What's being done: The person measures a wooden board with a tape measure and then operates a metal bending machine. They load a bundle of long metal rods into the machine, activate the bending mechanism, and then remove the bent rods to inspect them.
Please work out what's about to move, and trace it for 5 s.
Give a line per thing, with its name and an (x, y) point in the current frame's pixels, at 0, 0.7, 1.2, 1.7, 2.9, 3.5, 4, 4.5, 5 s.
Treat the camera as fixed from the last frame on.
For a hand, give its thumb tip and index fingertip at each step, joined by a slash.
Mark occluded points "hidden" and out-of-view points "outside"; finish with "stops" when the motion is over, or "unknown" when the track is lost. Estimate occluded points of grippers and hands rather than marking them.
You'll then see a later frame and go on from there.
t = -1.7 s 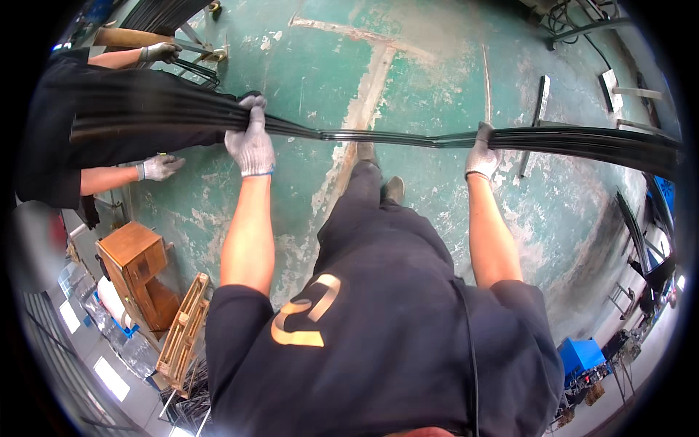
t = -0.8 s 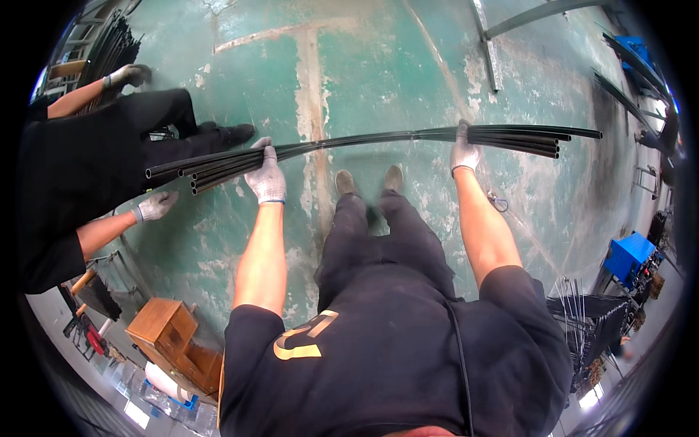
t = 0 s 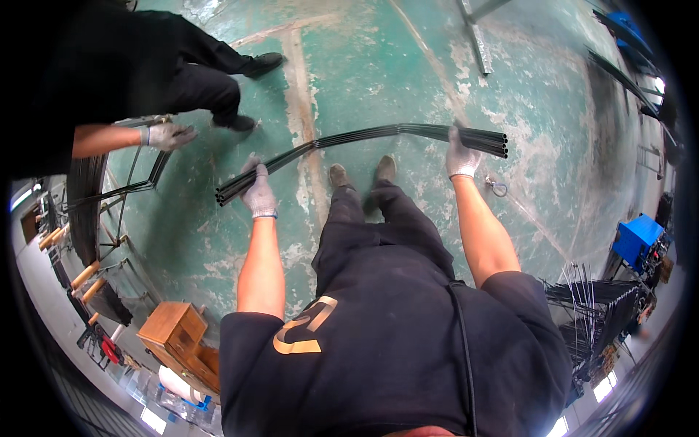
bundle of bent black metal rods: (357, 134) (348, 147) (349, 154) (348, 158) (360, 158) (362, 158) (361, 159) (368, 158) (367, 160)
left hand: (261, 165)/(256, 160) (268, 178)/(251, 170) (266, 184)/(251, 171) (271, 188)/(256, 170) (281, 185)/(272, 166) (282, 171)/(274, 159) (283, 175)/(272, 159) (287, 179)/(269, 158) (290, 185)/(271, 165)
right hand: (451, 129)/(457, 123) (468, 135)/(470, 127) (467, 135)/(470, 126) (460, 146)/(470, 131) (482, 140)/(497, 120) (482, 139)/(495, 121) (481, 138)/(493, 123) (485, 140)/(493, 127) (492, 143)/(493, 135)

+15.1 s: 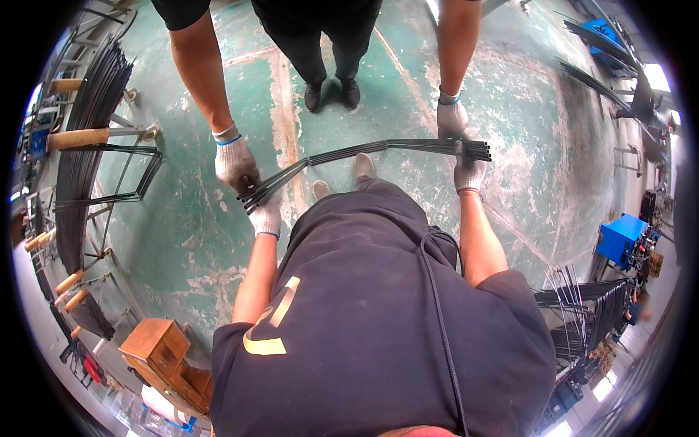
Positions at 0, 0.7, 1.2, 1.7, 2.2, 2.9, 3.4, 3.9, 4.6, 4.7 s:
bundle of bent black metal rods: (348, 152) (342, 153) (341, 154) (340, 154) (338, 155) (337, 156) (337, 156) (333, 163) (336, 170) (334, 169)
left hand: (276, 190)/(258, 180) (278, 196)/(265, 186) (278, 194)/(264, 183) (277, 195)/(263, 183) (283, 192)/(275, 184) (283, 195)/(267, 180) (285, 185)/(270, 177) (280, 175)/(281, 174) (258, 197)/(255, 195) (256, 199)/(253, 197)
right hand: (457, 143)/(462, 139) (458, 143)/(464, 137) (459, 143)/(464, 135) (460, 143)/(466, 134) (461, 142)/(466, 134) (462, 141)/(465, 133) (463, 141)/(462, 136) (458, 132)/(457, 131) (426, 90)/(424, 95) (424, 88)/(422, 93)

